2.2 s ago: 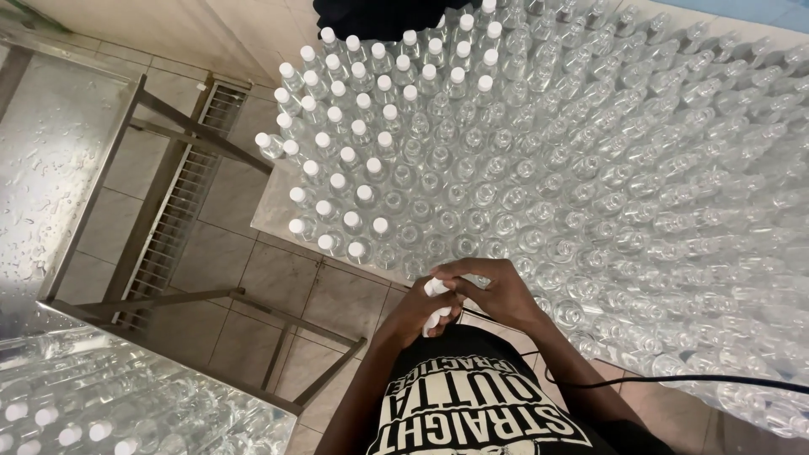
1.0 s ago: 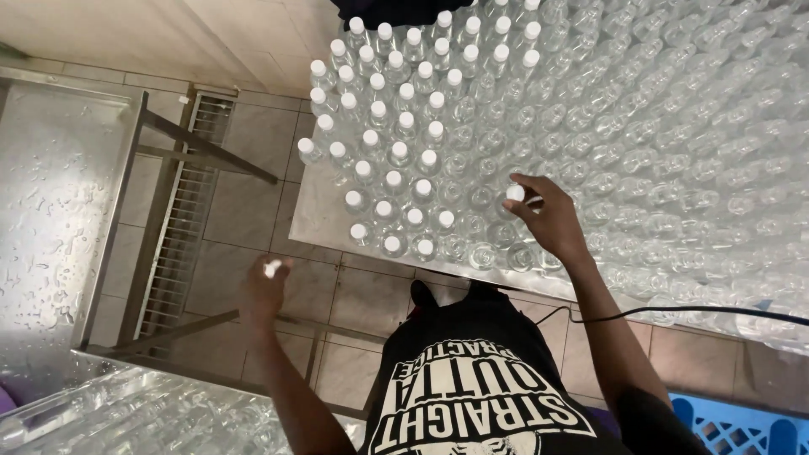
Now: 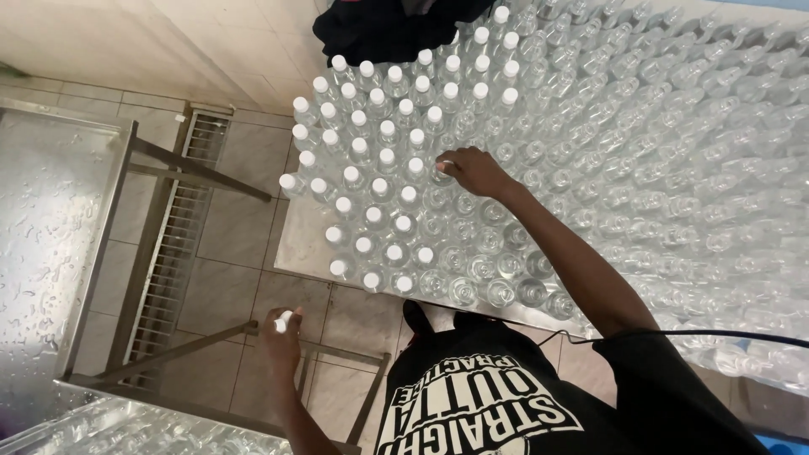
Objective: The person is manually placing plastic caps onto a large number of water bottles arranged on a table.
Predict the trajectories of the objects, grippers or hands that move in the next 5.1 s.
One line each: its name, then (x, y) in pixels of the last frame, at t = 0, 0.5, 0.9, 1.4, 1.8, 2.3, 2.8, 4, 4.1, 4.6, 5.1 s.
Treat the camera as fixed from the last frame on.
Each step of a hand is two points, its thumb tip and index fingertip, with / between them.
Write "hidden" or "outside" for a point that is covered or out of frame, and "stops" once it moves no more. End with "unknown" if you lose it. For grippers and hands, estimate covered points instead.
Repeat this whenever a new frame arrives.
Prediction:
white bottle cap: hidden hidden hidden hidden hidden hidden hidden hidden hidden (455, 220) (434, 223)
handful of white bottle caps: (283, 321) (294, 312) (292, 304) (390, 317) (419, 326) (377, 332) (384, 319) (427, 332) (428, 330) (374, 324) (376, 322)
left hand: (297, 314)/(295, 316) (309, 305)/(308, 308) (311, 295)/(309, 299) (389, 287)/(408, 285) (431, 294)/(436, 293) (370, 294)/(395, 294) (378, 283)/(401, 285) (422, 284)/(445, 323) (431, 287)/(446, 325) (359, 287)/(375, 301) (363, 287)/(377, 300)
right hand: (437, 166)/(437, 164) (436, 164)/(435, 163) (438, 165)/(435, 161) (424, 269)/(414, 243) (432, 315)/(414, 297) (438, 204)/(436, 191) (431, 191)/(430, 189) (433, 316)/(422, 300) (436, 306)/(422, 290) (453, 228)/(449, 211) (430, 229)/(433, 219)

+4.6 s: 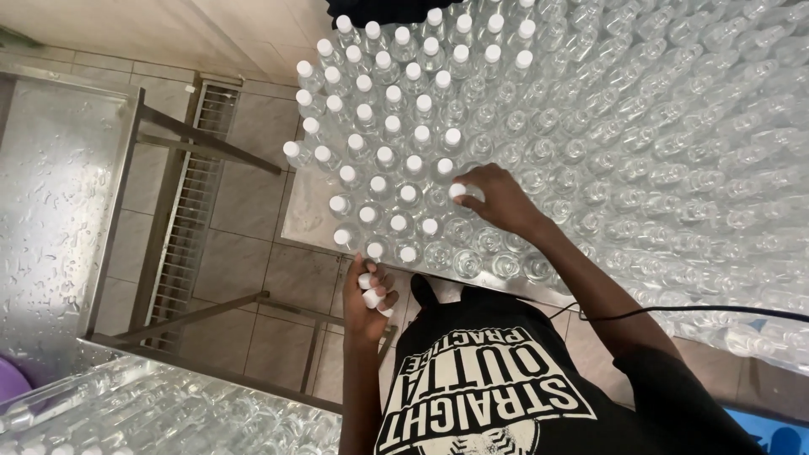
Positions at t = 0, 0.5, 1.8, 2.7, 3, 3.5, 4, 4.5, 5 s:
white bottle cap: (458, 191) (436, 194) stops
white bottle cap: hidden hidden hidden (414, 264) (469, 224) (439, 256) (436, 256) (432, 255) hidden
handful of white bottle caps: (373, 293) (376, 292) (386, 267) (381, 278) (362, 287) (362, 291) (361, 290) (377, 285) (416, 282)
left hand: (359, 257)/(374, 270) (363, 257)/(376, 269) (361, 239)/(375, 247) (355, 254)/(368, 262) (336, 266)/(350, 270) (344, 266)/(353, 270) (344, 266)/(352, 270) (360, 254)/(372, 258) (405, 246)/(412, 257)
right hand: (455, 199)/(452, 181) (433, 200)/(436, 190) (408, 262)/(404, 234) (412, 273)/(409, 252) (464, 237)/(462, 217) (433, 269)/(436, 249) (431, 264)/(430, 256) (430, 260)/(430, 255) (415, 294)/(426, 283)

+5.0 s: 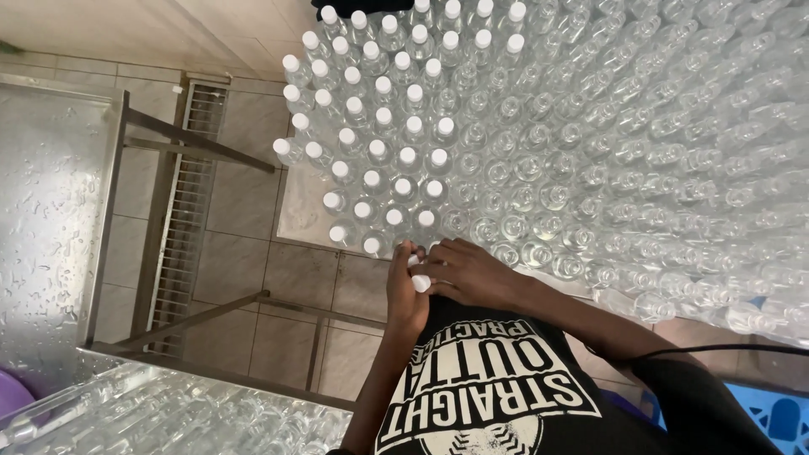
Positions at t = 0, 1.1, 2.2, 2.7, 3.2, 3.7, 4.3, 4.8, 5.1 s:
white bottle cap: hidden hidden hidden hidden (464, 237) (464, 190) stops
handful of white bottle caps: (418, 277) (379, 269) (398, 259) (421, 271) (444, 281) (418, 279) (419, 272) (431, 255) hidden
left hand: (405, 242)/(413, 252) (363, 248)/(372, 252) (387, 241)/(395, 230) (419, 248)/(422, 254) (441, 247)/(454, 246) (420, 265)/(425, 249) (421, 257)/(427, 244) (429, 254)/(430, 233) (427, 246)/(429, 241)
right hand: (418, 291)/(429, 279) (462, 231)/(452, 213) (450, 224)/(450, 221) (451, 224)/(452, 210) (463, 249)/(451, 222) (457, 201)/(459, 184) (456, 195)/(459, 191) (458, 194)/(458, 192) (460, 187)/(454, 185)

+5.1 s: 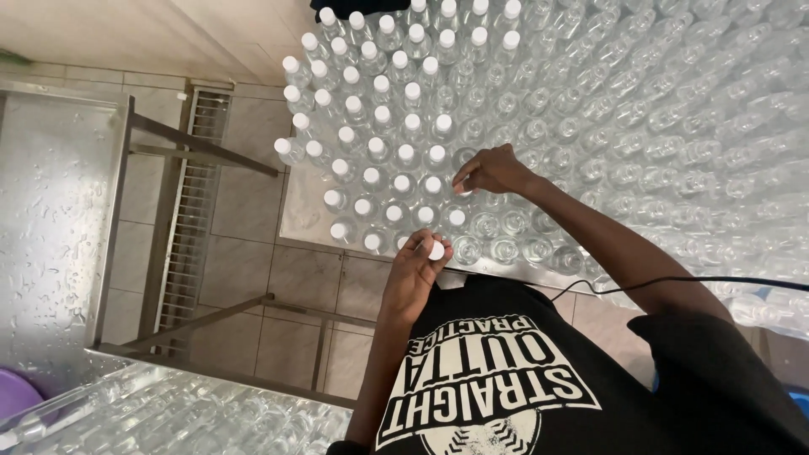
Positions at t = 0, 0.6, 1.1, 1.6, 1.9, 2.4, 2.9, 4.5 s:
white bottle cap: (435, 250) (442, 238) (461, 93) (448, 91) stops
white bottle cap: hidden hidden (407, 264) (384, 266) (388, 255) (401, 232) (428, 223) (467, 68)
left hand: (430, 241)/(431, 236) (430, 229)/(425, 244) (409, 262)/(402, 253) (387, 265)/(377, 256) (393, 254)/(384, 246) (401, 232)/(396, 228) (450, 229)/(428, 211) (290, 298)/(267, 317)
right hand: (462, 184)/(456, 182) (439, 257)/(432, 232) (456, 107)/(453, 86) (442, 86)/(442, 85) (444, 90)/(443, 87) (446, 91)/(444, 90) (443, 251)/(432, 229) (460, 61)/(462, 65)

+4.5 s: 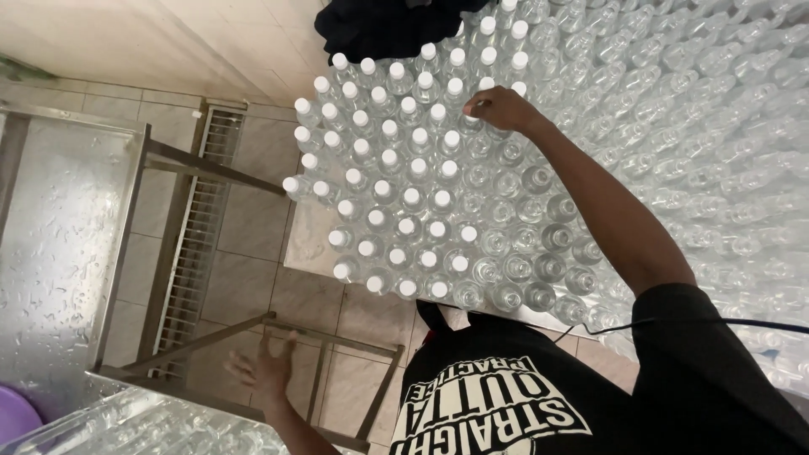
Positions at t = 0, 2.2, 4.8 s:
white bottle cap: (471, 116) (485, 92) (486, 116)
left hand: (290, 335)/(266, 352) outside unknown
right hand: (464, 110)/(467, 112) (469, 94)/(467, 88) (481, 112)/(481, 106)

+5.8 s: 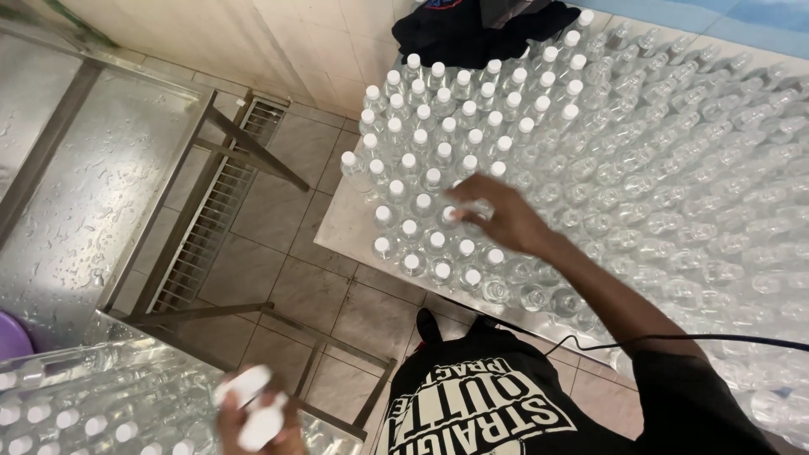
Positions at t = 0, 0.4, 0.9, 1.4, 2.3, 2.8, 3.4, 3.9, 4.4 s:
white bottle cap: hidden hidden (491, 273) (565, 176) (556, 138) (564, 129) (433, 297) (374, 299) (368, 255)
handful of white bottle caps: hidden (415, 305) (441, 300) (432, 301) (438, 298) (432, 302) (401, 310) (350, 344) (342, 353)
right hand: (458, 212)/(446, 193) (437, 308)/(422, 278) (491, 269)/(491, 267) (556, 186)/(559, 163) (553, 147)/(551, 126) (553, 136)/(558, 123) (434, 303)/(423, 298) (372, 298)/(375, 301) (370, 259)/(365, 261)

